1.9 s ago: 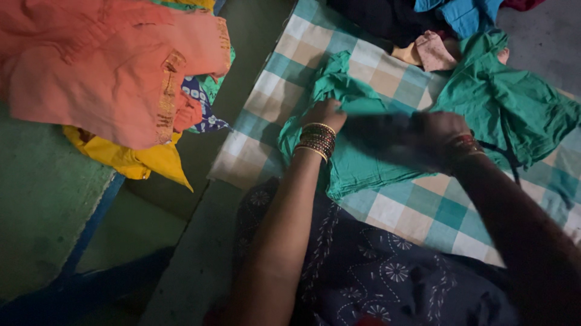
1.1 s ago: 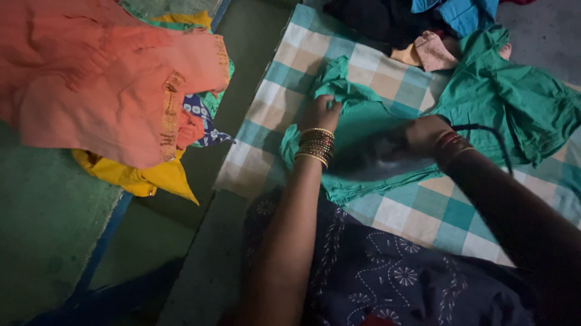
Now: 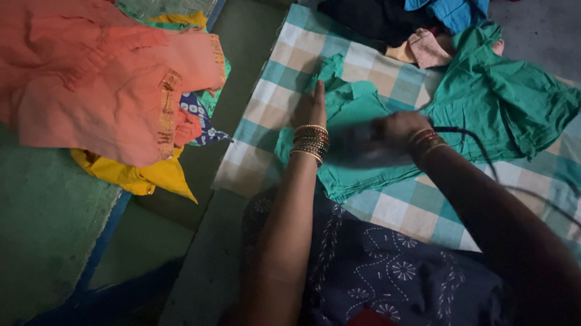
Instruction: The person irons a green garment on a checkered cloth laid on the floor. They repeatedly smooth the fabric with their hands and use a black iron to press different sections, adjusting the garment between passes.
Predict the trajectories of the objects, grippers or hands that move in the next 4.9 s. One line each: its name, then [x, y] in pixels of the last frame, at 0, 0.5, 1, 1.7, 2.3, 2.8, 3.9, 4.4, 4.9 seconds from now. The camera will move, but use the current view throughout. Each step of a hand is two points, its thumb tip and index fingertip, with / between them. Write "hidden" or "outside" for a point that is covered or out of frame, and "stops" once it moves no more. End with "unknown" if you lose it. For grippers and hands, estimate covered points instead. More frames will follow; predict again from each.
black iron: [374, 145] [366, 164] [471, 141] [357, 162] [476, 149] [409, 179] [515, 169] [480, 148] [489, 102]
green blouse: [436, 113] [425, 120] [399, 135] [431, 132] [412, 140] [416, 133] [414, 142] [409, 140] [411, 136]
left hand: [320, 83]/[320, 99] [320, 89]/[315, 99] [349, 136]/[332, 120] [339, 99]/[326, 97] [347, 147]/[341, 131] [349, 131]/[340, 111] [360, 173]/[349, 135] [389, 166]/[376, 137] [387, 166]/[375, 137]
right hand: [365, 148]/[376, 132] [367, 167]/[373, 148] [472, 140]/[486, 126] [350, 157]/[363, 144] [473, 131]/[493, 131] [402, 173]/[418, 166] [521, 151]/[540, 140] [483, 132]/[499, 116] [494, 82]/[514, 74]

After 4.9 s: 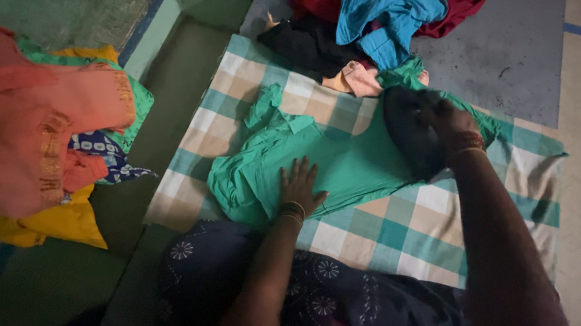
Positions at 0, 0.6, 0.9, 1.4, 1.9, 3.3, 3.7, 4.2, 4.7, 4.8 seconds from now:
black iron: [419, 131] [445, 197] [424, 145] [412, 151] [401, 192] [442, 203] [348, 231] [362, 206] [437, 179] [418, 177]
green blouse: [350, 163] [352, 165] [349, 164] [347, 162] [344, 163] [346, 162] [344, 160] [341, 149] [345, 166] [341, 168]
left hand: [327, 193]/[315, 164] [329, 192]/[317, 162] [328, 192]/[316, 163] [327, 191]/[315, 161] [326, 174]/[313, 148] [309, 184]/[299, 161] [304, 163]/[289, 147] [286, 189]/[277, 158] [290, 215]/[293, 159] [290, 213]/[294, 158]
right hand: [422, 114]/[440, 106] [451, 184]/[465, 178] [431, 133]/[441, 128] [415, 139]/[431, 131] [402, 188]/[415, 172] [447, 189]/[467, 185] [343, 225]/[354, 209] [356, 195]/[374, 186] [442, 161]/[458, 157] [419, 166]/[438, 161]

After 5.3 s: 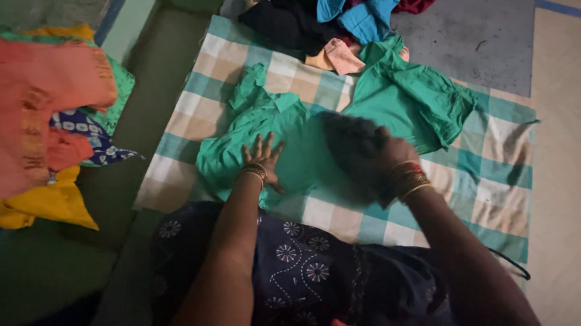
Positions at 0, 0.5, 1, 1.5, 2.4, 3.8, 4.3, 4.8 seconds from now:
black iron: [361, 156] [412, 111] [414, 146] [390, 166] [414, 158] [384, 175] [432, 154] [307, 180]
green blouse: [322, 143] [336, 147] [333, 145] [338, 137] [334, 140] [341, 139] [341, 148] [349, 139]
left hand: [281, 195]/[283, 140] [281, 199]/[284, 143] [281, 195]/[283, 140] [270, 175]/[280, 140] [259, 190]/[263, 139] [262, 132]/[262, 129] [262, 155]/[273, 141] [261, 116]/[257, 126]
right hand: [365, 146]/[382, 136] [415, 94]/[430, 87] [415, 136]/[429, 125] [398, 162]/[396, 151] [429, 155]/[430, 147] [380, 179]/[399, 166] [424, 156]/[444, 149] [310, 168]/[320, 154]

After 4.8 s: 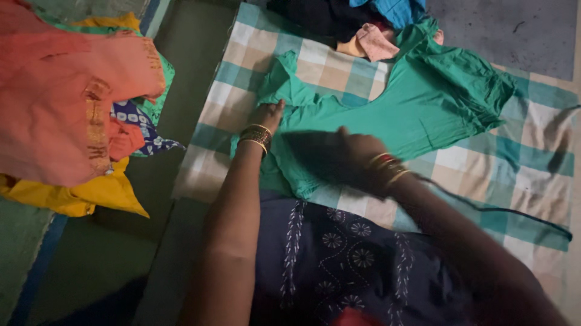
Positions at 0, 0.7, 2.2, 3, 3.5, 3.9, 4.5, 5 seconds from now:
black iron: [336, 159] [431, 118] outside [554, 176] [548, 179] [550, 170] stops
green blouse: [372, 122] [364, 127] [369, 123] [362, 122] [355, 123] [360, 121] [330, 117] [318, 119]
left hand: [283, 102]/[279, 113] [292, 152]/[274, 111] [374, 168]/[365, 139] [358, 166]/[361, 150] [333, 153]/[335, 152] [298, 145]/[306, 140] [284, 120]/[286, 105] [344, 156]/[355, 142]
right hand: [336, 150]/[345, 137] [431, 97]/[444, 94] [563, 154]/[580, 148] [512, 180]/[526, 182] [472, 176]/[485, 191] [383, 179]/[394, 158] [384, 169]/[389, 159] [407, 174]/[406, 169]

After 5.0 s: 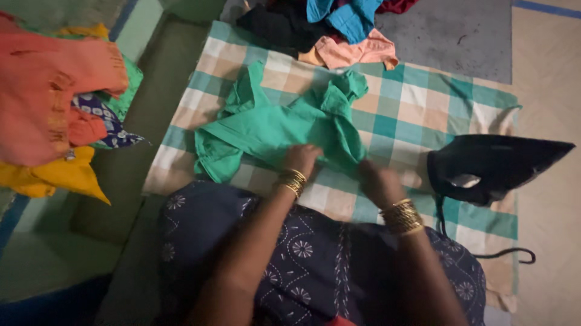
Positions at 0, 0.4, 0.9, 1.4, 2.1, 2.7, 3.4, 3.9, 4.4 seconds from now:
green blouse: [286, 129] [315, 138] [341, 70] [302, 128] [306, 139] [296, 136] [298, 142] [307, 142] [303, 141]
left hand: [311, 163]/[321, 150] [280, 126]/[287, 110] [277, 29]/[276, 13] [297, 157]/[300, 156] [335, 177]/[341, 166] [324, 136]/[326, 131] [327, 166]/[335, 151] [323, 181]/[325, 181] [330, 186]/[334, 173]
right hand: [367, 177]/[366, 172] [456, 176]/[462, 162] [452, 74]/[456, 70] [391, 174]/[392, 168] [368, 165]/[367, 155] [362, 144]/[367, 135] [385, 143]/[388, 134] [399, 152]/[399, 151] [396, 157]/[398, 155]

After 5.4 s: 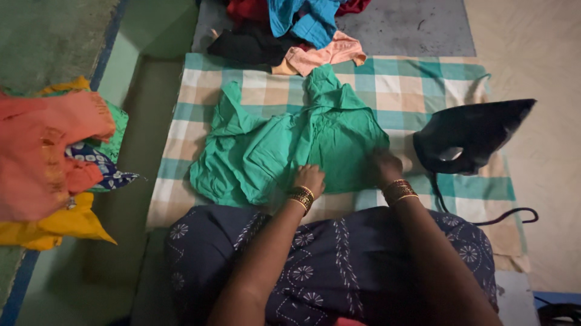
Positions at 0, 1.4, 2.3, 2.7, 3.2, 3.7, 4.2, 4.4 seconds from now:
black iron: [468, 136] [479, 112] [372, 171] [368, 174] [356, 181] [360, 173] [364, 162] [365, 163]
left hand: [322, 183]/[321, 179] [315, 195]/[306, 158] [298, 178]/[304, 156] [292, 172]/[299, 157] [297, 166]/[298, 160] [300, 183]/[298, 161] stops
right hand: [370, 166]/[372, 159] [463, 137]/[485, 132] [364, 178]/[377, 159] [369, 175]/[376, 163] [360, 178]/[366, 165] [356, 169]/[362, 156] [365, 148]/[379, 143] [361, 139]/[377, 142]

